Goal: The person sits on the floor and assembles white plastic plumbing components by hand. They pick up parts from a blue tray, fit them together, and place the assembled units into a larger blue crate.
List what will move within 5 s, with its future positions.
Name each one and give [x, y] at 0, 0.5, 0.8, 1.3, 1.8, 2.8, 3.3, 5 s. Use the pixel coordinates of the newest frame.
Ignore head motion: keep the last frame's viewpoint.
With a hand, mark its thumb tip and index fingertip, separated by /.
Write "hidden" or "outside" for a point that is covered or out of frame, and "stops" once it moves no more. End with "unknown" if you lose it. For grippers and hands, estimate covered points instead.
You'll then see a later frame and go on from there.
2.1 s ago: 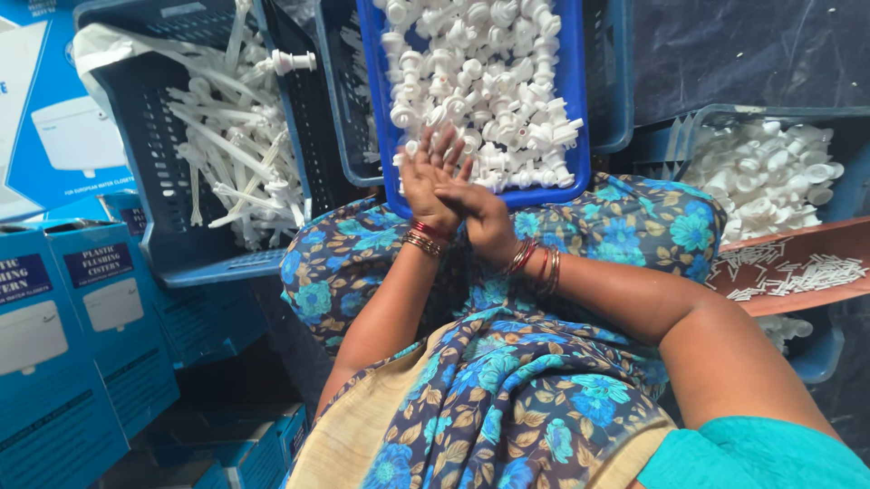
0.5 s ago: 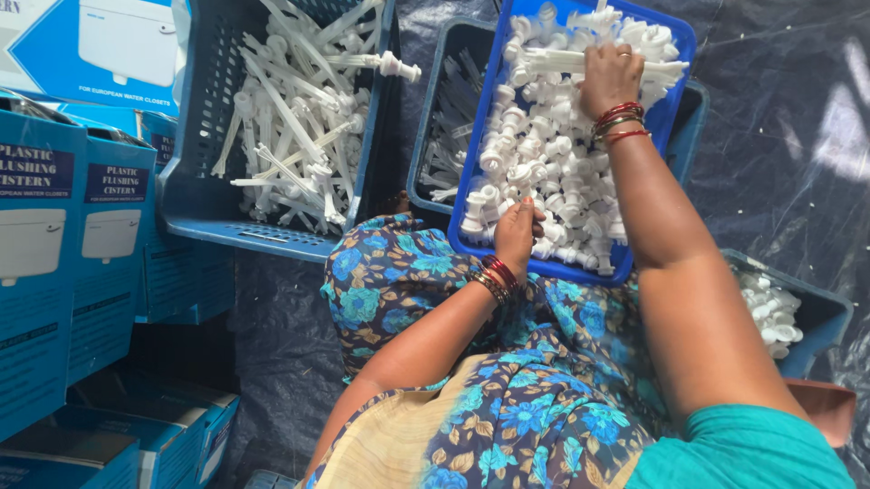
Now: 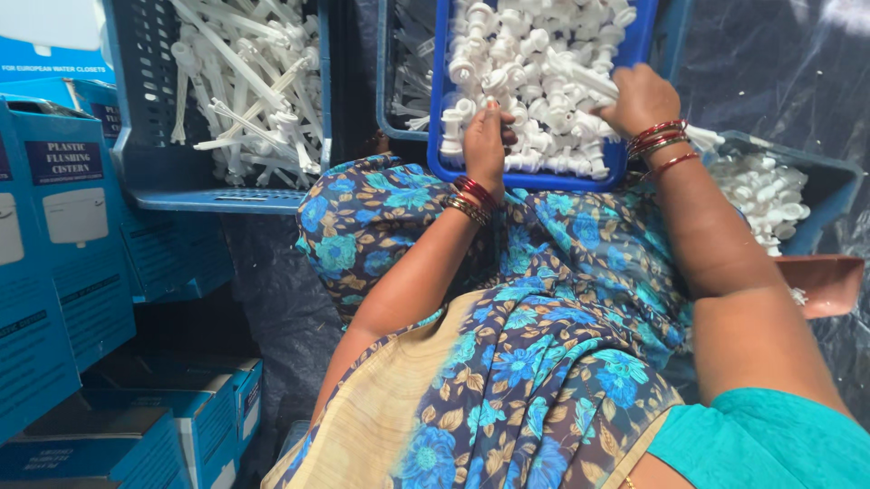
long white plastic lever rod: [632, 101] [598, 147] [587, 117] [601, 109] [568, 115] [595, 125] [591, 129] [586, 113]
white plastic valve body: hidden [558, 141] [529, 134] [519, 121] [518, 122] [525, 121] [526, 122] [524, 94]
left hand: [492, 100]/[510, 118] [572, 146]/[562, 110] [553, 145]/[532, 117] [536, 123]/[528, 108] [530, 123]/[526, 106] [540, 126]/[529, 102] [541, 128]/[532, 105] [526, 112]/[527, 108]
right hand: [589, 111]/[614, 81] [583, 139]/[575, 131] [584, 105]/[565, 106] [588, 107]/[576, 91] [554, 122]/[543, 107] [548, 127]/[546, 104] [546, 129]/[544, 107] unknown

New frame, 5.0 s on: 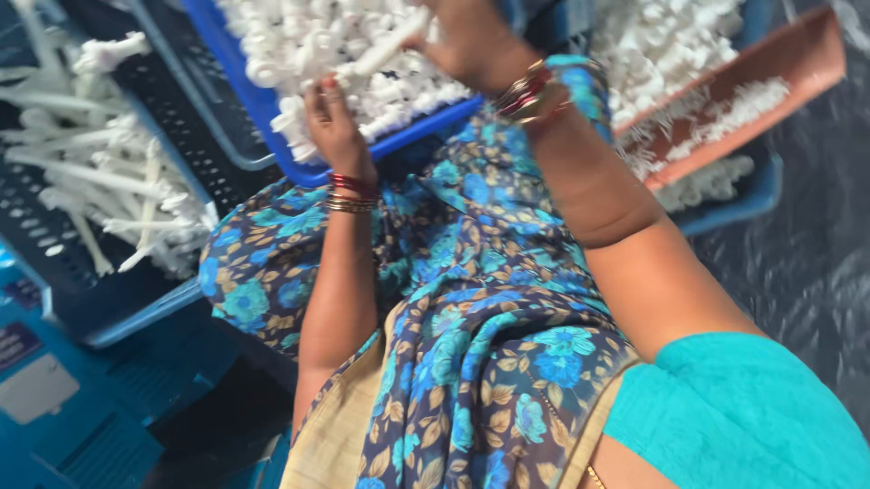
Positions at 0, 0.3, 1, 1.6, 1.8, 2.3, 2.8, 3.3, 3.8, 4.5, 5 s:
long white plastic lever rod: [391, 45] [384, 44] [391, 8] [407, 18] [402, 11] [395, 21] [362, 30] [355, 11] [418, 62] [415, 101] [515, 17]
white plastic valve body: [315, 65] [316, 68] [307, 96] [325, 103] [323, 100] [326, 101] [315, 114] [313, 114] [334, 107] [319, 127] outside
left hand: [328, 83]/[334, 75] [324, 89]/[335, 83] [304, 79]/[321, 74] [318, 79]/[336, 83] [315, 79]/[331, 84] [318, 87]/[334, 81] [310, 114]/[323, 92] [328, 121]/[325, 95] [325, 99]/[337, 97] [301, 120]/[316, 106] [336, 88]/[311, 70]

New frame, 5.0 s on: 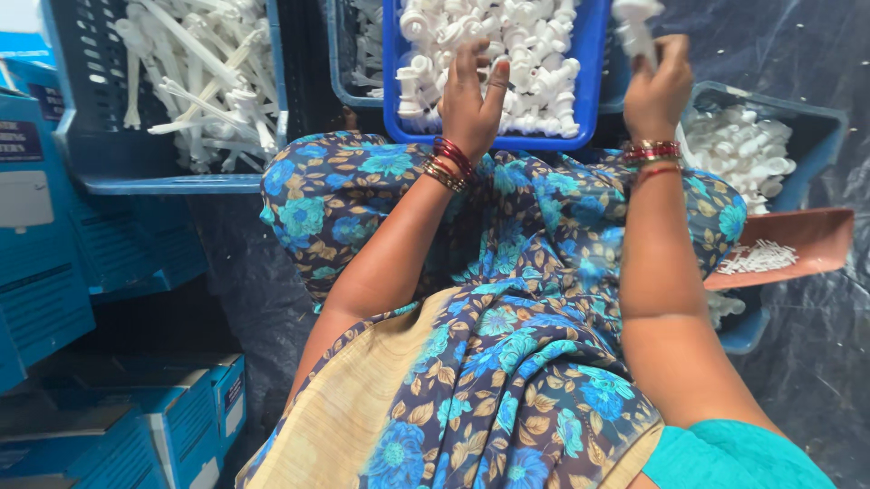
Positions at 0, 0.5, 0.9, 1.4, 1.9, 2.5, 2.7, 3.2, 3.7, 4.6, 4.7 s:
long white plastic lever rod: [661, 88] [654, 47] [646, 34] [668, 25] [539, 60] [329, 114] [347, 126] [347, 125] [349, 121] [347, 133] [342, 135]
white plastic valve body: [635, 14] [657, 12] outside outside outside [319, 70] [338, 86] [336, 87] [340, 84] [324, 80] [314, 77]
left hand: [505, 64]/[486, 39] [534, 77]/[513, 56] [532, 69]/[514, 56] [541, 71]/[525, 62] [531, 183]/[517, 172] [511, 241]/[504, 227] [498, 235]/[493, 219] [494, 235]/[491, 219] [490, 227]/[491, 211] stops
right hand: [635, 50]/[651, 36] [647, 37]/[663, 25] [645, 24]/[652, 12] [664, 18]/outside [531, 60]/[536, 37] [312, 105]/[316, 85] [330, 121]/[339, 116] [330, 120]/[342, 115] [337, 123]/[345, 114] [322, 126]/[330, 100] [313, 122]/[316, 91]

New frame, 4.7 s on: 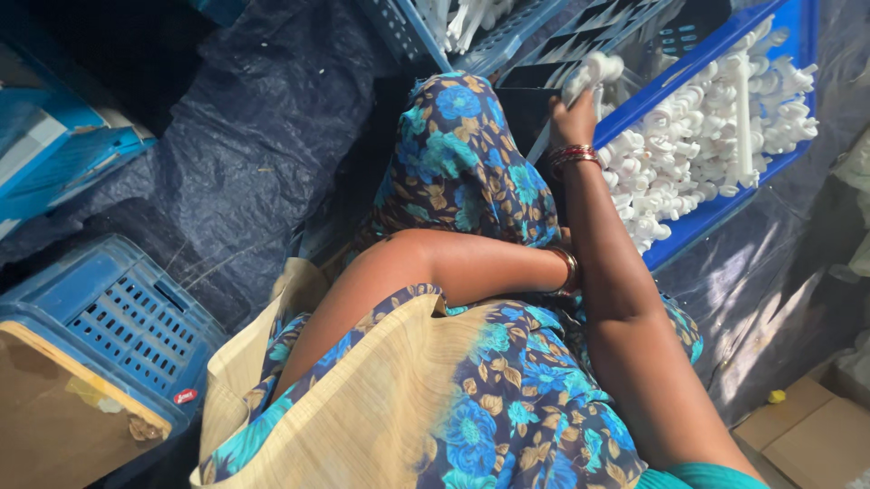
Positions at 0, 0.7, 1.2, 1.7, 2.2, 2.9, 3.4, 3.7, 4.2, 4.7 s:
long white plastic lever rod: [742, 117] [753, 97] [692, 144] [728, 204] [732, 216] [773, 248] [725, 255] [729, 257] [726, 249] [722, 244]
white plastic valve body: hidden hidden hidden [674, 226] [687, 225] [717, 217] [736, 226] [732, 217] stops
left hand: [581, 281]/[585, 271] [585, 254]/[580, 243] [624, 273]/[619, 268] [682, 233]/[665, 219] [707, 238]/[690, 215] [722, 231]/[725, 218] [740, 244]/[755, 224] [734, 235]/[750, 216] stops
right hand: [553, 87]/[584, 74] [742, 113]/[787, 96] [692, 186]/[701, 178] [706, 235]/[712, 222] [742, 252]/[750, 235] [791, 251]/[809, 241] [743, 253]/[782, 227] [727, 236]/[749, 224] [717, 230]/[737, 217] [715, 228]/[737, 216]

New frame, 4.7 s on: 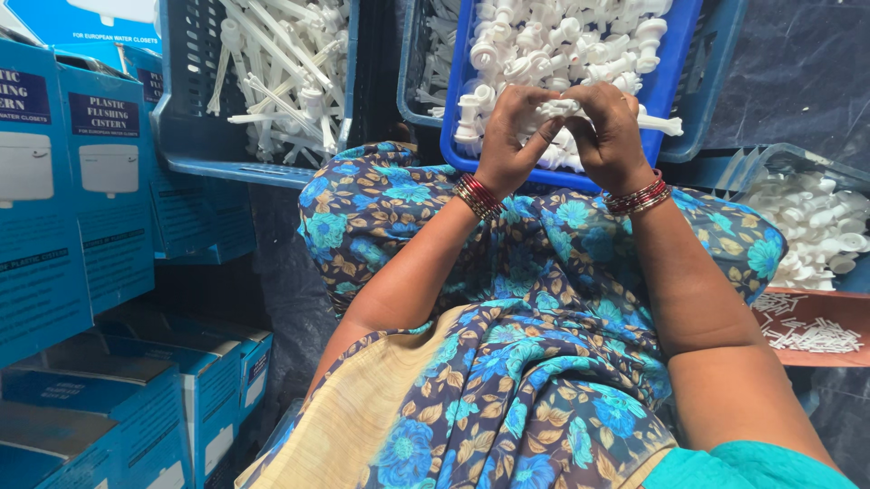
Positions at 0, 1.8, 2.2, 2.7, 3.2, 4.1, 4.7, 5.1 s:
long white plastic lever rod: [614, 117] [600, 84] [621, 89] [672, 76] [688, 59] [668, 52] [643, 57] [637, 58]
white plastic valve body: [540, 113] [544, 69] [557, 77] [545, 101] [545, 107] [537, 110] [539, 118] [532, 110]
left hand: [558, 121]/[553, 97] [544, 98]/[551, 91] [545, 99]/[551, 100] [551, 99]/[559, 98] [552, 97]/[561, 96] [542, 103]/[554, 102] [548, 129]/[553, 106] [544, 107]/[545, 98]

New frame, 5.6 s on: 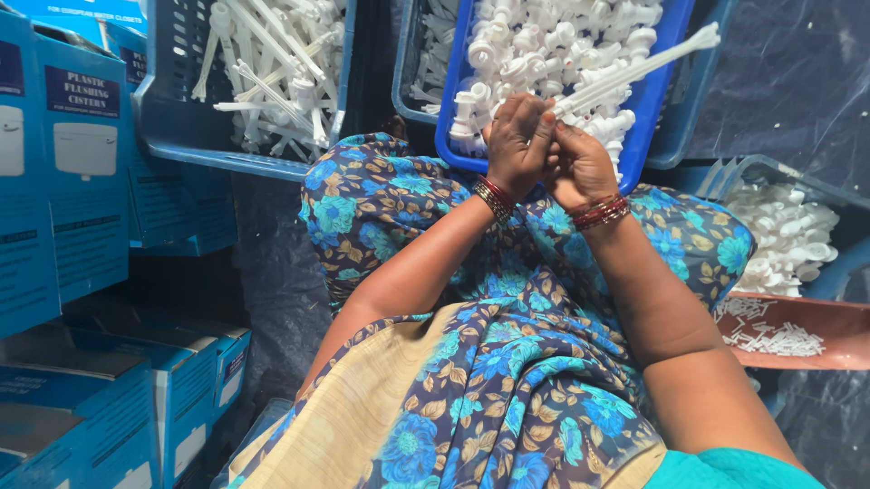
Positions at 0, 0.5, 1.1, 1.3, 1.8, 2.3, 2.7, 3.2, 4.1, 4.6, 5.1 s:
long white plastic lever rod: [635, 72] [606, 151] [728, 98] [730, 79] [713, 87] [710, 89] [710, 87] [711, 88] [711, 88] [703, 108] [714, 92]
white plastic valve body: [536, 114] [514, 121] [762, 31] [761, 38] [746, 53] stops
left hand: [550, 114]/[549, 104] [526, 123]/[528, 115] [556, 117]/[557, 102] [578, 131]/[581, 114] [590, 132]/[589, 117] [595, 139]/[596, 124] [594, 145]/[594, 131] [594, 150]/[593, 138] stops
right hand: [558, 121]/[549, 127] [545, 137]/[556, 111] [716, 73]/[746, 58] [715, 64]/[742, 58] [707, 82]/[725, 82] [704, 84]/[721, 84] [704, 84]/[721, 81] [705, 83]/[724, 78] [703, 84]/[721, 81] [698, 86]/[722, 83] [706, 79]/[722, 81]

